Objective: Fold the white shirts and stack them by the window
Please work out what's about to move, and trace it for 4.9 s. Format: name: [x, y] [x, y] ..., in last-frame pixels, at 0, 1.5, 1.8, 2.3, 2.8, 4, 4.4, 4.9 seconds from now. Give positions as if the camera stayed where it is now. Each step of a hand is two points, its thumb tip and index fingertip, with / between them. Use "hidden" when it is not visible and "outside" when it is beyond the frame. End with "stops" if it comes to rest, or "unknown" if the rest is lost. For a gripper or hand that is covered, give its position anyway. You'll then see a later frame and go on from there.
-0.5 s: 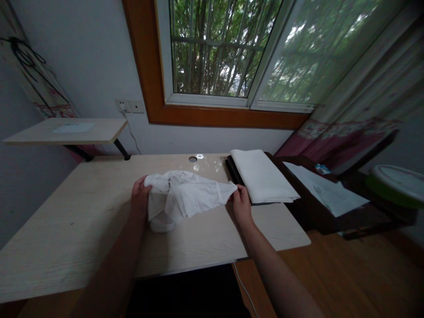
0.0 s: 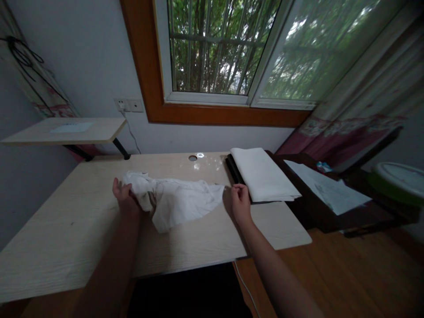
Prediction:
white T-shirt: [176, 201] [185, 203] [184, 203] [190, 200] [185, 222] [186, 234] [187, 233] [184, 221]
left hand: [132, 185]/[115, 178] [157, 194]/[163, 189] [154, 185]/[155, 181] [167, 196]/[173, 191] [174, 199]/[179, 191] [174, 197]/[172, 185] [177, 202]/[165, 175] [150, 183]/[140, 175]
right hand: [235, 188]/[234, 186] [208, 207]/[208, 201] [211, 204]/[211, 203] [217, 197]/[215, 195] [200, 200]/[191, 192] [188, 199]/[185, 194] [199, 187]/[195, 184] [223, 180]/[217, 178]

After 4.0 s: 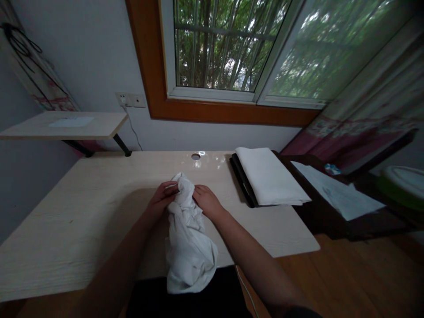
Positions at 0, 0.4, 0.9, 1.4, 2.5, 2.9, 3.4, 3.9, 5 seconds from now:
white T-shirt: [188, 237] [189, 236] [186, 222] [190, 222] [189, 218] [187, 216] [187, 213] [179, 204] [177, 192]
left hand: [176, 198]/[175, 185] [180, 202]/[167, 174] [151, 182]/[142, 174] [168, 188]/[160, 175] [153, 181]/[146, 176] [151, 182]/[144, 175] [146, 187]/[149, 184] [152, 189]/[152, 181] [159, 189]/[157, 182]
right hand: [191, 199]/[188, 194] [202, 188]/[198, 184] [228, 180]/[222, 178] [197, 193]/[194, 192] [217, 186]/[210, 180] [219, 187]/[213, 179] [223, 186]/[217, 178] [216, 184]/[215, 178] [208, 187]/[205, 182]

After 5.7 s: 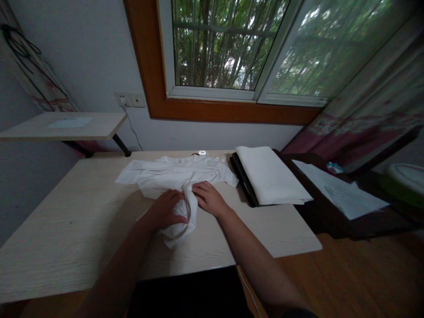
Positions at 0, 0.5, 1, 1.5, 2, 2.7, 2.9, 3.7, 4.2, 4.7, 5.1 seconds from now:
white T-shirt: [179, 186] [179, 186] [173, 182] [174, 184] [177, 184] [178, 180] [178, 180] [179, 192] [180, 194] [177, 199] [172, 225]
left hand: [187, 223]/[186, 201] [181, 204]/[182, 204] [148, 181]/[149, 182] [155, 183]/[155, 185] [156, 181]/[155, 180] [180, 206]/[182, 205] [174, 196]/[175, 196] [161, 199]/[165, 209] [171, 197]/[174, 189] [164, 205]/[163, 208] [156, 213]/[161, 211]
right hand: [194, 196]/[187, 192] [193, 199]/[189, 195] [213, 181]/[213, 183] [192, 203]/[188, 191] [211, 179]/[212, 180] [204, 187]/[199, 178] [204, 188]/[198, 183] [229, 176]/[219, 182] [208, 183]/[205, 181] [205, 191]/[203, 194] [206, 202]/[204, 203]

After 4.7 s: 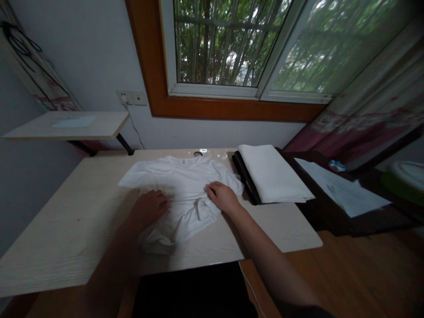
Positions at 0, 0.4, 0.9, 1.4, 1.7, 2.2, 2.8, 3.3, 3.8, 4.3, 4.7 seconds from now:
white T-shirt: [181, 197] [177, 222] [171, 219] [159, 219] [164, 217] [166, 214] [171, 216] [179, 228] [173, 225] stops
left hand: [169, 204]/[167, 206] [161, 211]/[166, 209] [150, 197]/[150, 186] [134, 197]/[136, 187] [155, 190]/[156, 181] [162, 182]/[159, 172] [159, 189]/[158, 180] [163, 210]/[162, 197] [152, 185]/[149, 174] [151, 180]/[148, 171] [156, 180]/[157, 174]
right hand: [208, 190]/[207, 192] [210, 200]/[208, 201] [199, 197]/[195, 188] [208, 188]/[206, 183] [215, 182]/[213, 177] [209, 166]/[208, 162] [196, 182]/[198, 173] [206, 198]/[205, 188] [196, 184]/[197, 175] [217, 176]/[216, 167] [189, 178]/[187, 172]

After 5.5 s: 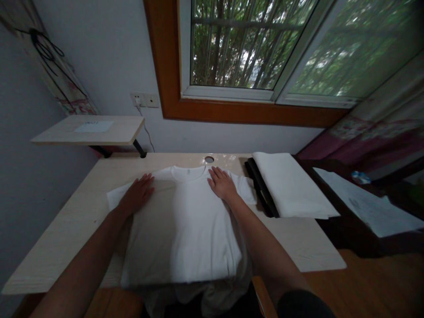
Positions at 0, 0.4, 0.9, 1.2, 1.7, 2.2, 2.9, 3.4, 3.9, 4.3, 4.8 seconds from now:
left hand: [152, 189]/[154, 179] [135, 192]/[140, 181] [132, 195]/[134, 191] [129, 196]/[128, 188] [118, 192]/[118, 184] [163, 183]/[163, 178] [167, 174]/[164, 165] [167, 173]/[163, 165] [166, 173]/[163, 165] [167, 189]/[170, 184] [160, 200]/[160, 188]
right hand: [210, 180]/[210, 171] [208, 184]/[207, 175] [236, 191]/[234, 186] [230, 193]/[229, 186] [230, 188]/[230, 183] [210, 182]/[209, 176] [205, 173]/[205, 165] [230, 172]/[227, 165] [214, 188]/[212, 178] [223, 193]/[220, 183] [225, 193]/[223, 184]

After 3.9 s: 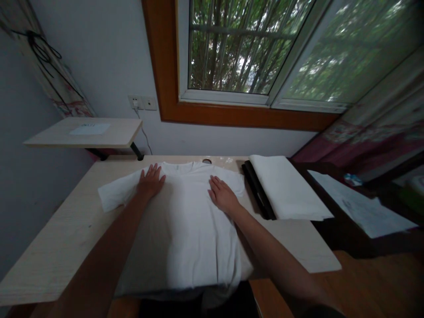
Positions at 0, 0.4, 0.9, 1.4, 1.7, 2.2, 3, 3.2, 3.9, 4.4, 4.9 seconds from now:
white T-shirt: [182, 226] [184, 226] [183, 225] [185, 218] [186, 216] [186, 217] [186, 205] [186, 198] [186, 199] [188, 202] [189, 203]
left hand: [163, 176]/[161, 168] [165, 192]/[167, 187] [158, 204]/[158, 191] [164, 181]/[162, 172] [164, 176]/[163, 167] [161, 189]/[163, 182] [165, 185]/[166, 175] [164, 179]/[165, 170] [150, 195]/[153, 185] [144, 224]/[143, 207] [140, 235]/[140, 217]
right hand: [211, 191]/[209, 180] [220, 196]/[218, 186] [223, 195]/[220, 186] [221, 178]/[220, 171] [220, 172]/[219, 165] [219, 194]/[217, 186] [221, 185]/[220, 176] [219, 179]/[218, 171] [227, 189]/[224, 182] [237, 209]/[237, 200] [248, 214]/[244, 205]

